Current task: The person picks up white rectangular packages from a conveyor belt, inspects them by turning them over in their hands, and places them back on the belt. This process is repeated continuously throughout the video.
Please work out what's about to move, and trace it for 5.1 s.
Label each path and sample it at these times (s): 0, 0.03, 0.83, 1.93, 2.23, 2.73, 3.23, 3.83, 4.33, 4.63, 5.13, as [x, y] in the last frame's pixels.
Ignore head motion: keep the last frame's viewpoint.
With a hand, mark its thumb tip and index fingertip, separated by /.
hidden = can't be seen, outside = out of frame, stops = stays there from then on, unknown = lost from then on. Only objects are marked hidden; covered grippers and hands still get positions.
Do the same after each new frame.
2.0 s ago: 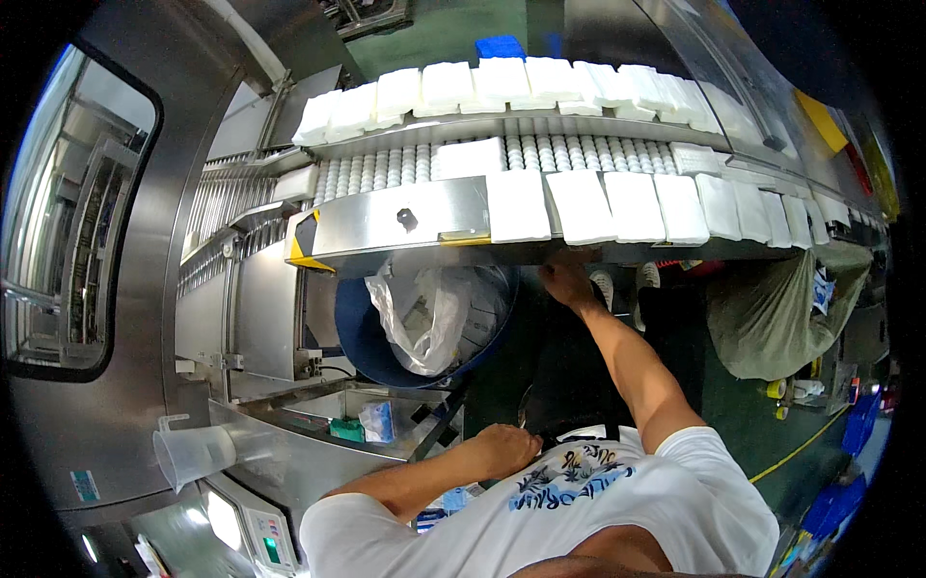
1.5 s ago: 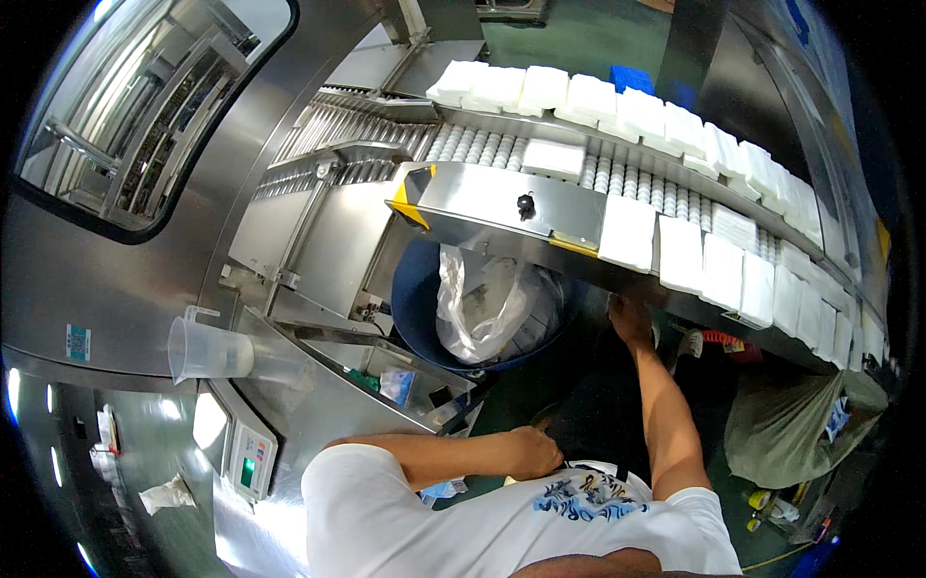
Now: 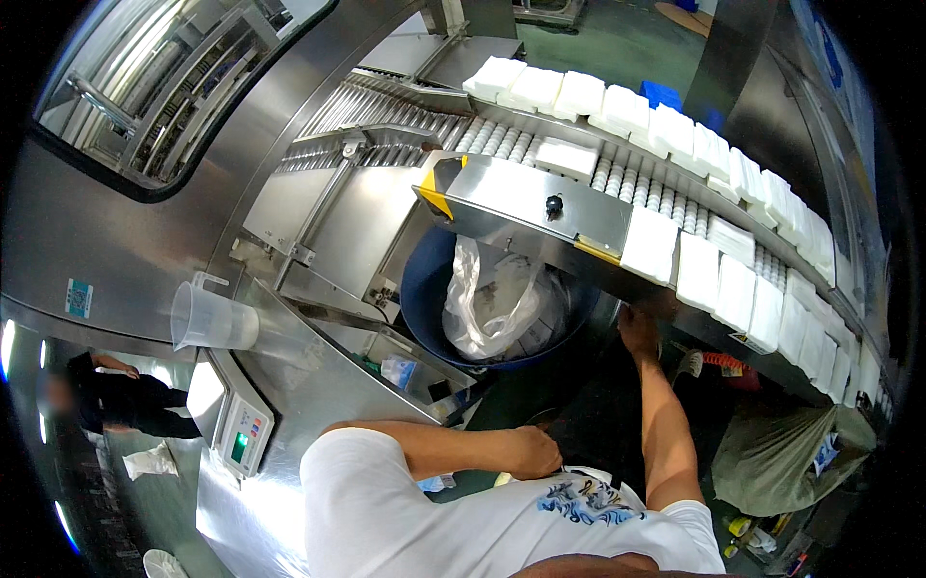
white rectangular stack of wipes: hidden hidden [405, 112] [632, 180] [635, 180] [646, 170] [589, 323] [596, 324] [609, 347] stops
left hand: [541, 471]/[537, 464] [541, 471]/[537, 464] [540, 471]/[538, 464] [540, 462]/[537, 448] [544, 460]/[538, 449] [599, 409]/[600, 395] [584, 326]/[596, 297] [600, 348]/[597, 306] [608, 364]/[605, 315] [606, 353]/[604, 315] [598, 345]/[601, 317]
right hand: [621, 307]/[627, 312] [621, 308]/[627, 313] [624, 307]/[627, 313] [642, 189]/[664, 205] [651, 181]/[659, 191] [680, 170]/[681, 175] [611, 318]/[618, 293] [604, 352]/[621, 340] [619, 337]/[629, 328] [620, 324]/[630, 319] [615, 324]/[628, 319]

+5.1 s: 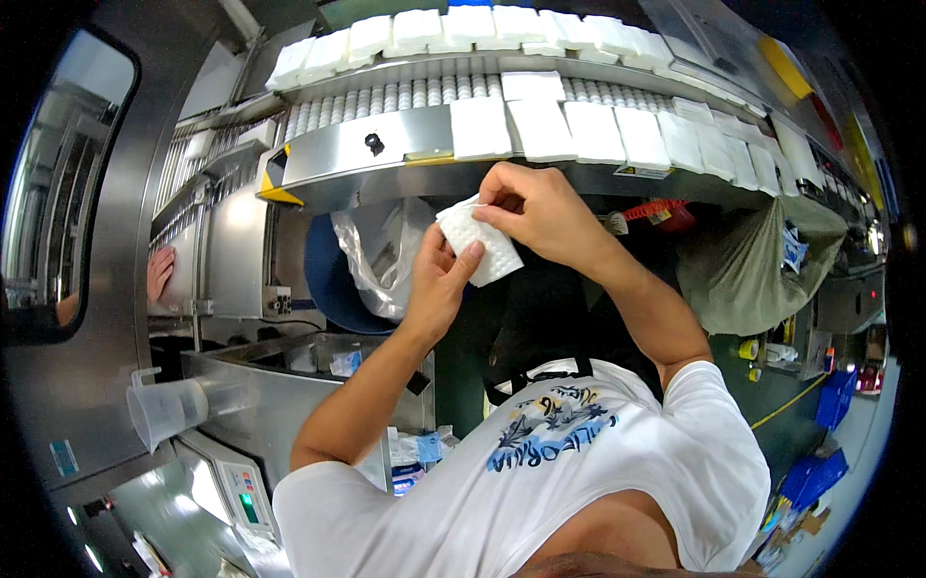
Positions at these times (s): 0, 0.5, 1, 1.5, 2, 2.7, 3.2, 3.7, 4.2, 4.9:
white rectangular stack of wipes: [479, 240] [517, 248] [511, 254] [497, 120] [567, 74] [567, 74] hidden hidden hidden hidden
left hand: [477, 243]/[471, 216] [474, 251]/[473, 227] [501, 272]/[498, 244] [477, 245]/[476, 226] [494, 268]/[494, 248] [501, 364]/[487, 338] [505, 372]/[495, 344] [509, 384]/[503, 380] stops
right hand: [478, 214]/[489, 204] [494, 214]/[504, 177] [507, 234]/[503, 211] [520, 109]/[515, 102] [551, 79]/[559, 75] [628, 244]/[652, 226] [637, 223]/[647, 224] [646, 222]/[654, 231] stops

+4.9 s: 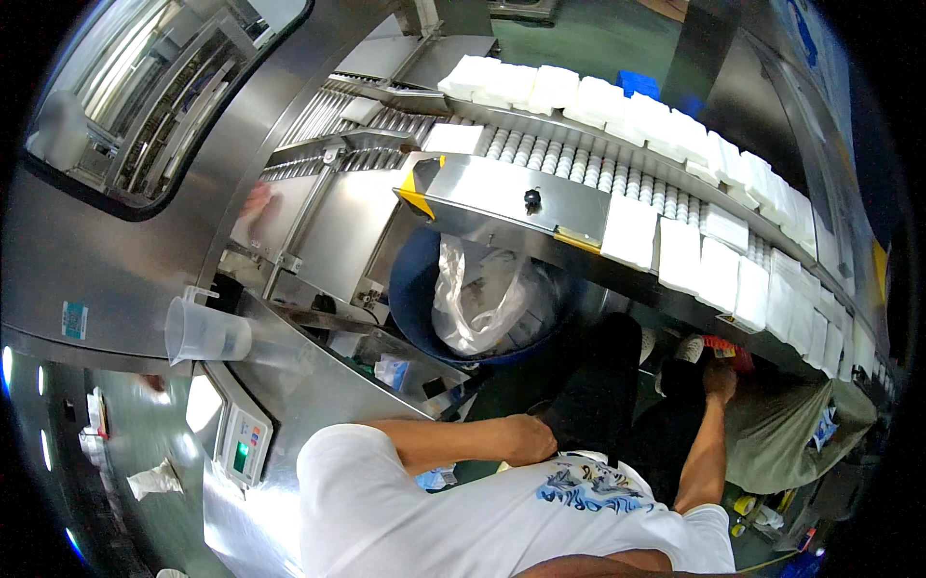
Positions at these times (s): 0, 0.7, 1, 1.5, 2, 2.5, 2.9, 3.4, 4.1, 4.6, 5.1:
left hand: [532, 460]/[532, 451] [535, 457]/[531, 450] [537, 459]/[535, 449] [527, 457]/[522, 451] [515, 441]/[521, 439] [531, 456]/[526, 449] [537, 458]/[532, 446] stops

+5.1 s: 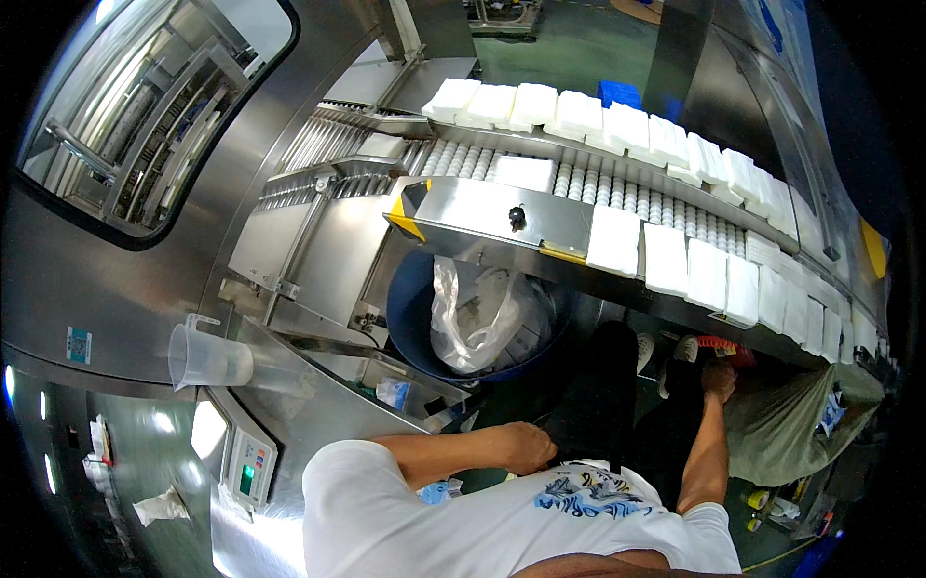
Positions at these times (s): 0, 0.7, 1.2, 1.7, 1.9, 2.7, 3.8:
left hand: [544, 471]/[534, 456] [531, 460]/[524, 450] [527, 457]/[525, 446] [540, 467]/[533, 454] stops

